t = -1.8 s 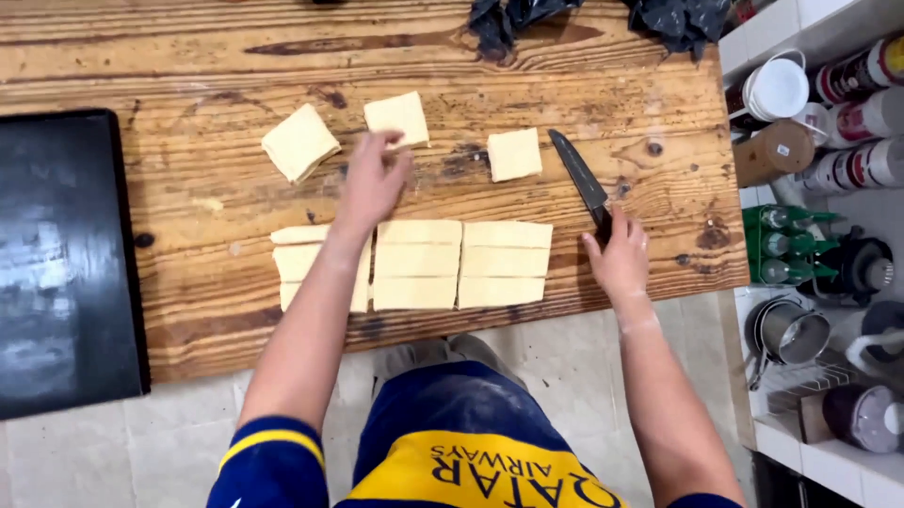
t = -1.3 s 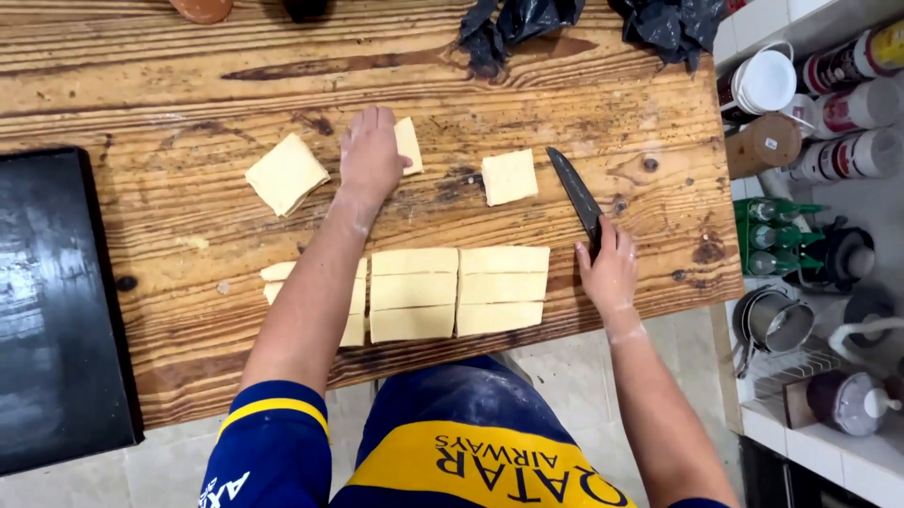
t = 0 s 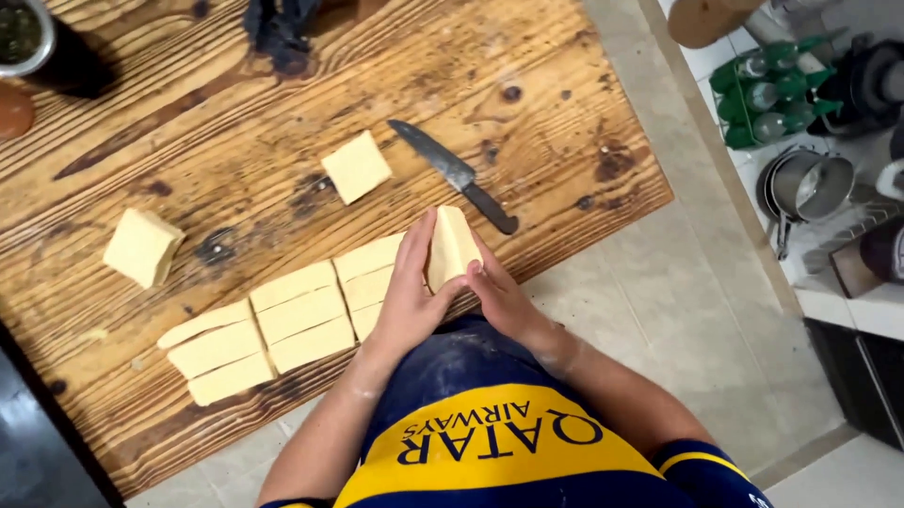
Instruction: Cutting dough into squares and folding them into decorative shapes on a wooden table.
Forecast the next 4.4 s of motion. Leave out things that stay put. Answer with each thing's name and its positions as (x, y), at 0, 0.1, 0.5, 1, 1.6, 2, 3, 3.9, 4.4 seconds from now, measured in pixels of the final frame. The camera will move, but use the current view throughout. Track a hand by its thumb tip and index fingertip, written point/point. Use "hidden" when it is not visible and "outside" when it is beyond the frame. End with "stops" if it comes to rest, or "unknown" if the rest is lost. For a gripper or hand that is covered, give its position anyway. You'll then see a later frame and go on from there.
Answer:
pale dough square: (448, 248) (462, 246) (485, 244) (475, 235) (509, 118) (509, 96) (479, 106) stops
pale dough square: (462, 244) (475, 244) (499, 247) (545, 239) (569, 123) (542, 106) (562, 120) stops
pale dough square: (140, 246) (140, 246) (140, 246) (140, 246) (140, 246) (140, 246) (146, 224) (157, 238) (137, 326)
left hand: (471, 279)/(433, 209) (479, 278)/(447, 208) (486, 251)/(475, 206) (468, 225)/(471, 216) (524, 117)/(514, 82) (525, 97)/(504, 58) (160, 222)/(130, 214) (178, 238)/(155, 228) (163, 311)/(131, 273)
right hand: (474, 257)/(462, 224) (496, 251)/(479, 219) (490, 266)/(505, 230) (571, 220)/(540, 210) (567, 106)/(574, 97) (537, 106)/(544, 71) (521, 181)/(519, 147) (296, 286)/(281, 261) (150, 336)/(118, 286)

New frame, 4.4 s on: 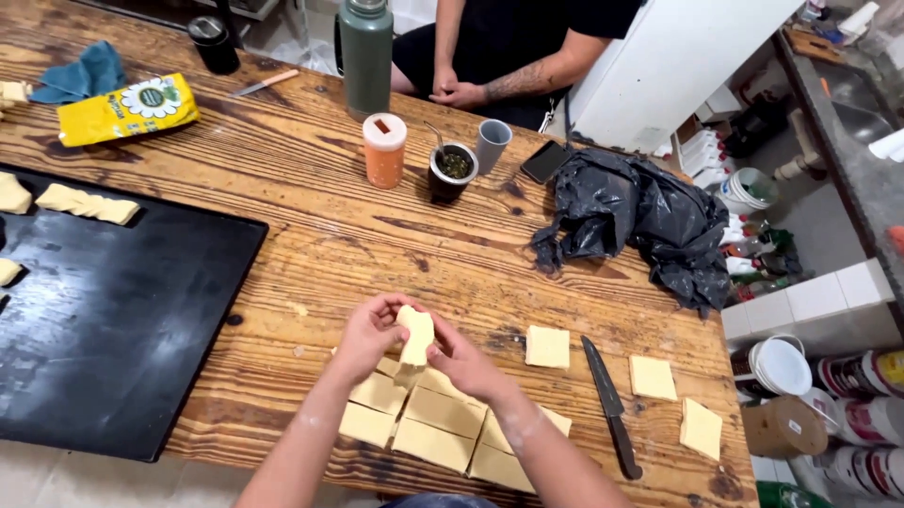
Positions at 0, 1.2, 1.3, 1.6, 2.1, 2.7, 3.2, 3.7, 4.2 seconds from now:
pale dough square: (410, 336) (497, 376) (507, 385) (517, 407) (508, 363) (483, 301) (467, 300) stops
pale dough square: (422, 339) (626, 399) (623, 408) (636, 421) (664, 374) (592, 296) (604, 299) stops
left hand: (418, 338)/(413, 302) (498, 381)/(486, 349) (513, 392)/(497, 368) (514, 403)/(503, 390) (524, 321)/(508, 330) (493, 289)/(482, 265) (555, 352)/(542, 323) (555, 350)/(537, 320) (570, 353)/(551, 309)
right hand: (419, 348)/(413, 304) (642, 396)/(627, 369) (634, 399)/(625, 384) (653, 408)/(641, 400) (680, 341)/(669, 340) (595, 303)/(592, 282) (596, 417)/(617, 375) (614, 409)/(613, 387) (610, 417)/(609, 398)

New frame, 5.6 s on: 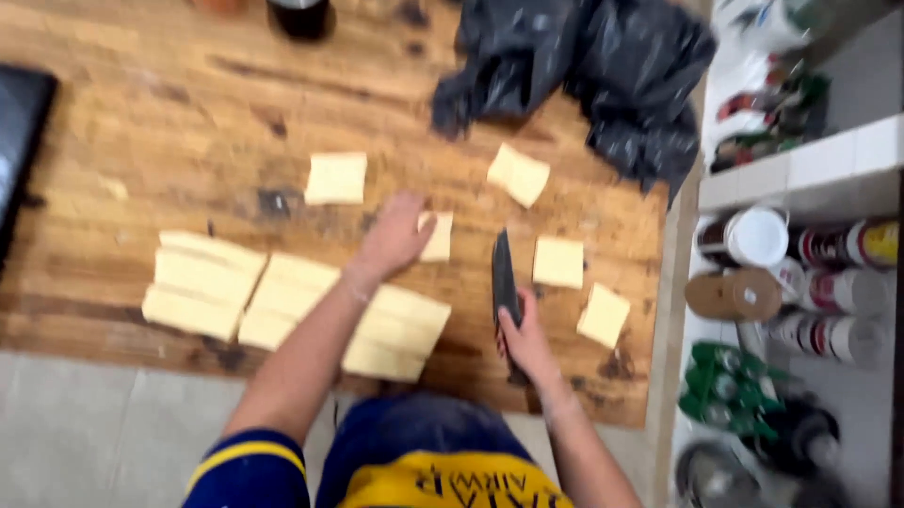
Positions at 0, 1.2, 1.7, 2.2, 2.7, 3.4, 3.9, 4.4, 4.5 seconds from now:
kitchen knife with dark handle: (506, 294) (449, 268) (467, 299) (456, 264) (442, 244) (441, 245) (469, 273) (436, 239) (435, 241)
pale dough square: (434, 236) (425, 234) (428, 242) (418, 228) stops
left hand: (434, 221)/(429, 203) (427, 233)/(423, 219) (431, 241)/(429, 222) (413, 235)/(410, 207) (412, 235)/(415, 210) (420, 231)/(411, 203) (410, 242)/(406, 216) (423, 236)/(411, 210) (421, 236)/(406, 212)
right hand: (503, 313)/(512, 293) (463, 300)/(451, 257) (490, 341)/(471, 301) (474, 300)/(462, 262) (479, 288)/(456, 255) (480, 285)/(456, 256) (484, 312)/(472, 276) (466, 277)/(445, 242) (469, 282)/(447, 250)

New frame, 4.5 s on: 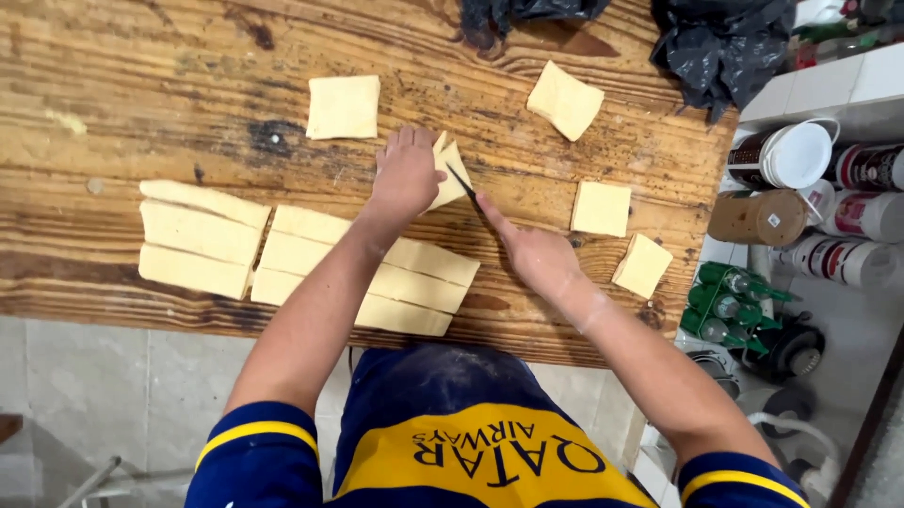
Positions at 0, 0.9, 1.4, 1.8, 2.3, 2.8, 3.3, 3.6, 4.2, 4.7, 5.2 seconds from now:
kitchen knife with dark handle: (469, 193) (486, 202) (493, 217) (536, 200) (534, 218) stops
pale dough square: (446, 172) (443, 169) (448, 173) (447, 179) (435, 166) (439, 162) (435, 165) (458, 159) stops
left hand: (446, 177)/(427, 146) (439, 165)/(429, 139) (444, 161)/(433, 142) (445, 173)/(440, 150) (422, 168)/(412, 162) (423, 184)/(416, 169) (438, 172)/(427, 127) (451, 183)/(438, 149) (435, 155)/(437, 146) (434, 183)/(443, 188) (448, 183)/(450, 180)
right hand: (508, 241)/(482, 202) (516, 251)/(498, 211) (534, 269)/(506, 228) (546, 249)/(551, 208) (420, 220)/(429, 168) (421, 175)/(437, 161) (424, 209)/(433, 174) (472, 170)/(460, 166) (455, 186)/(463, 174) (451, 183)/(453, 168) (450, 183)/(447, 174)

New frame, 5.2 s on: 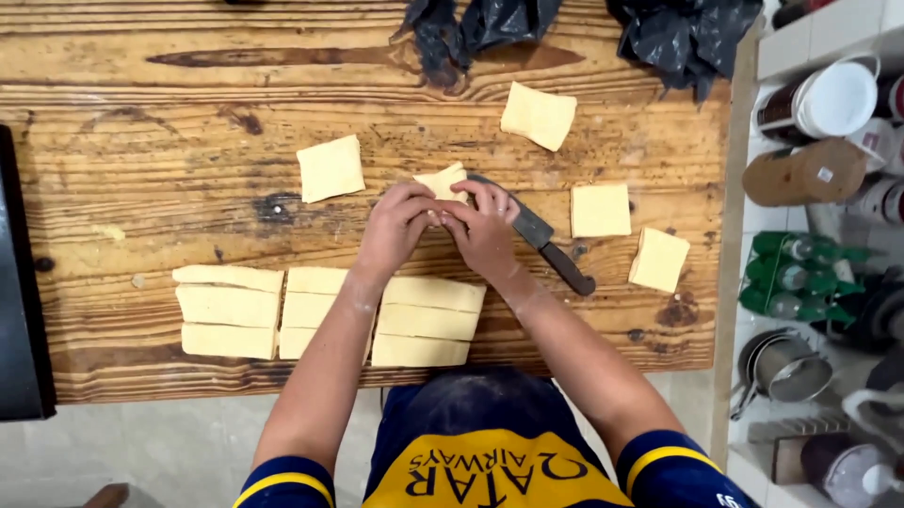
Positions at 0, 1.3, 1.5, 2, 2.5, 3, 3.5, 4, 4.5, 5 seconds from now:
pale dough square: (442, 186) (447, 192) (443, 195) (443, 193) (452, 188) (433, 199) (431, 198) (430, 201) stops
left hand: (438, 213)/(439, 210) (427, 200)/(425, 185) (412, 209)/(425, 204) (435, 207)/(433, 187) (431, 183)/(436, 168) (430, 210)/(418, 200) (427, 214)/(419, 206) (419, 213)/(422, 205) (422, 223)/(410, 217) (420, 241)/(427, 217)
right hand: (441, 213)/(437, 205) (445, 207)/(444, 201) (438, 202)/(441, 198) (432, 218)/(443, 195) (466, 207)/(450, 202) (440, 227)/(439, 210) (431, 217)/(431, 210) (431, 213)/(430, 211) (436, 226)/(435, 212) (450, 225)/(432, 208)

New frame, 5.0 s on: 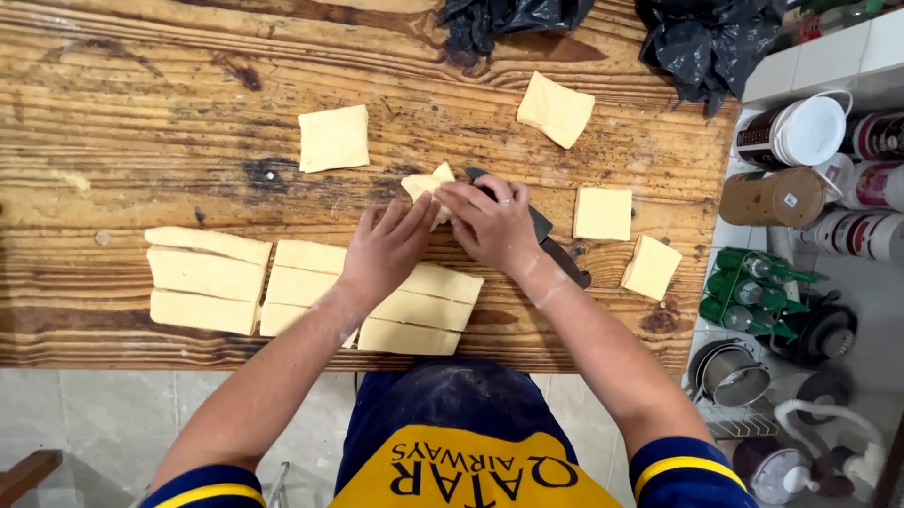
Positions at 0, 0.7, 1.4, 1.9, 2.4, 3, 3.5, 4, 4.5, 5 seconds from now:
kitchen knife with dark handle: (538, 226) (538, 226) (538, 226) (536, 239) (546, 300) (543, 274) (545, 287) (545, 294) (501, 252) (538, 302)
pale dough square: (431, 190) (435, 195) (407, 108) stops
pale dough square: (333, 138) (355, 136) (448, 265) (471, 221) (501, 234) (504, 228) (506, 229) (480, 222) (481, 222) (473, 233)
left hand: (424, 228)/(434, 205) (364, 147)/(352, 109) (454, 264)/(461, 226) (483, 224)/(482, 193) (498, 238)/(481, 209) (496, 241)/(500, 199) (497, 235)/(493, 205) (481, 236)/(450, 192) (481, 224)/(477, 191) (475, 242)/(468, 208)
right hand: (456, 215)/(439, 195) (437, 206)/(448, 164) (513, 282)/(546, 236) (546, 263)/(550, 236) (560, 337)/(573, 329) (557, 313)/(549, 265) (572, 338)/(554, 296) (556, 337)/(549, 291) (520, 308)/(511, 259) (549, 352)/(542, 303)

